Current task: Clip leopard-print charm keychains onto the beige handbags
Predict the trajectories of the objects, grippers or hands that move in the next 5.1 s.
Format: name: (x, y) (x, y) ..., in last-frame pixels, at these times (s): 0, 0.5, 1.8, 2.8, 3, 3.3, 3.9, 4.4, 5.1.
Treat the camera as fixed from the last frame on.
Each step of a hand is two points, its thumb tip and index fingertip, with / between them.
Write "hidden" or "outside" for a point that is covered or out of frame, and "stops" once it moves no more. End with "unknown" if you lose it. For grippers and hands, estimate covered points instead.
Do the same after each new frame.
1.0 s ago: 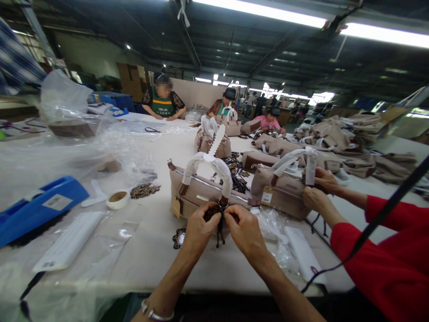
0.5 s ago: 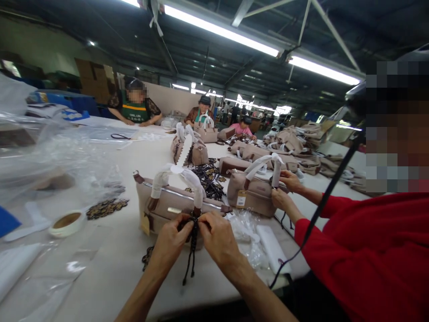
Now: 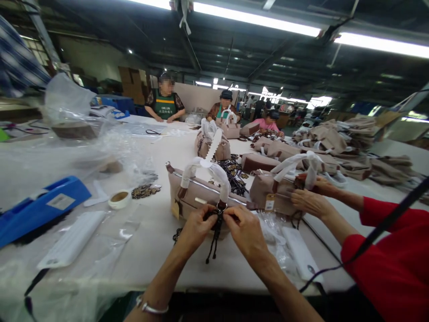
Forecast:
left hand: (217, 215)/(220, 214) (217, 215)/(218, 215) (216, 217)/(215, 212) (214, 220)/(214, 218) (214, 217)/(212, 214) (213, 216)/(211, 214) (214, 226)/(215, 222) (220, 215)/(220, 212) (220, 216)/(220, 220)

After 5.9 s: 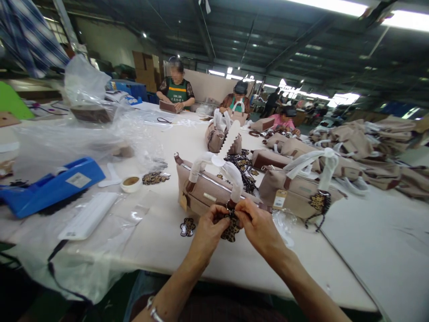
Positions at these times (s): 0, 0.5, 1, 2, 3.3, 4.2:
left hand: (231, 219)/(228, 215) (229, 215)/(228, 218) (228, 209)/(224, 219) (227, 212)/(225, 219) stops

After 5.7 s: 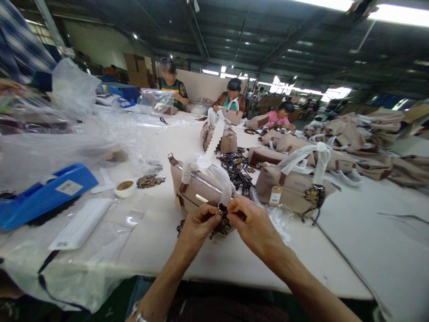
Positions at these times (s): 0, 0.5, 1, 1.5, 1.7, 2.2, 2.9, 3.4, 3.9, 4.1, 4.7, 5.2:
beige handbag with wrapped handles: (203, 194) (204, 192) (205, 191) (203, 194) (203, 194) (203, 195) (195, 193) (196, 193) (194, 194) (195, 194) (206, 197) (206, 197)
leopard-print charm keychain: (223, 222) (217, 219) (222, 216) (224, 217) (224, 219) (225, 221) (222, 222) (221, 221) (220, 221) (220, 221) (220, 206) (230, 219)
left hand: (222, 216)/(221, 216) (208, 205)/(214, 208) (217, 199)/(218, 202) (222, 202)/(220, 210) (220, 200)/(219, 208) (225, 211)/(223, 213) (220, 204)/(217, 206) (215, 207)/(219, 199) (213, 207)/(218, 196) (213, 204)/(215, 193) (233, 217)/(239, 213) (229, 213)/(230, 214)
right hand: (233, 215)/(230, 216) (240, 217)/(233, 210) (235, 198)/(227, 201) (235, 203)/(226, 206) (234, 206)/(226, 205) (227, 207)/(227, 206) (232, 206)/(224, 211) (229, 203)/(223, 212) (229, 202)/(224, 211) (228, 202)/(226, 211) (242, 207)/(242, 213) (258, 192)/(255, 194)

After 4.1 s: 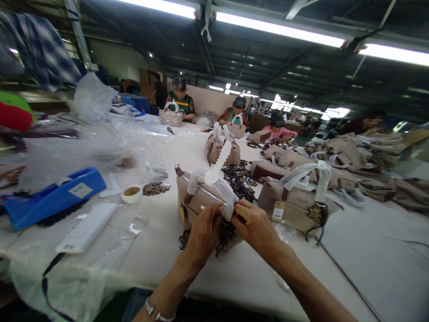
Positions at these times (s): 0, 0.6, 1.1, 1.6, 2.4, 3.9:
beige handbag with wrapped handles: (205, 203) (216, 207) stops
leopard-print charm keychain: (226, 232) (226, 217) (236, 230) (235, 235) stops
left hand: (219, 215)/(222, 204) (238, 229)/(244, 225) (236, 224)/(236, 226) (231, 225)/(229, 224) (230, 222)/(227, 228) (229, 223)/(230, 234)
right hand: (234, 214)/(232, 222) (248, 219)/(248, 225) (263, 205)/(260, 207) (239, 226)/(234, 229) (237, 225)/(231, 229) (238, 224)/(238, 232)

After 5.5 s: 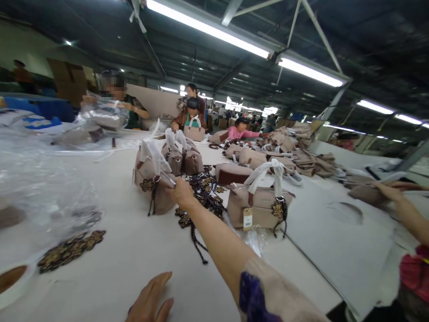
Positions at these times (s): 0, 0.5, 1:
right hand: (166, 188)/(174, 183) (287, 178)/(291, 174) (274, 186)/(277, 191)

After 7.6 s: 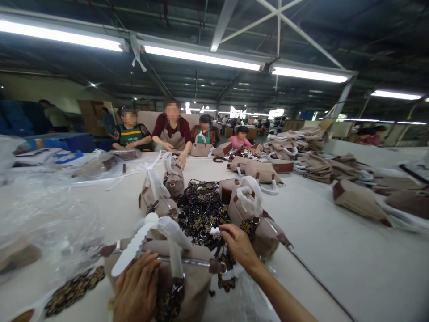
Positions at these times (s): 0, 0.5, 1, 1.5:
left hand: (156, 272)/(159, 261) (170, 300)/(172, 284) outside outside
right hand: (224, 231)/(218, 229) (286, 229)/(283, 223) (250, 302)/(245, 304) (246, 318)/(240, 313)

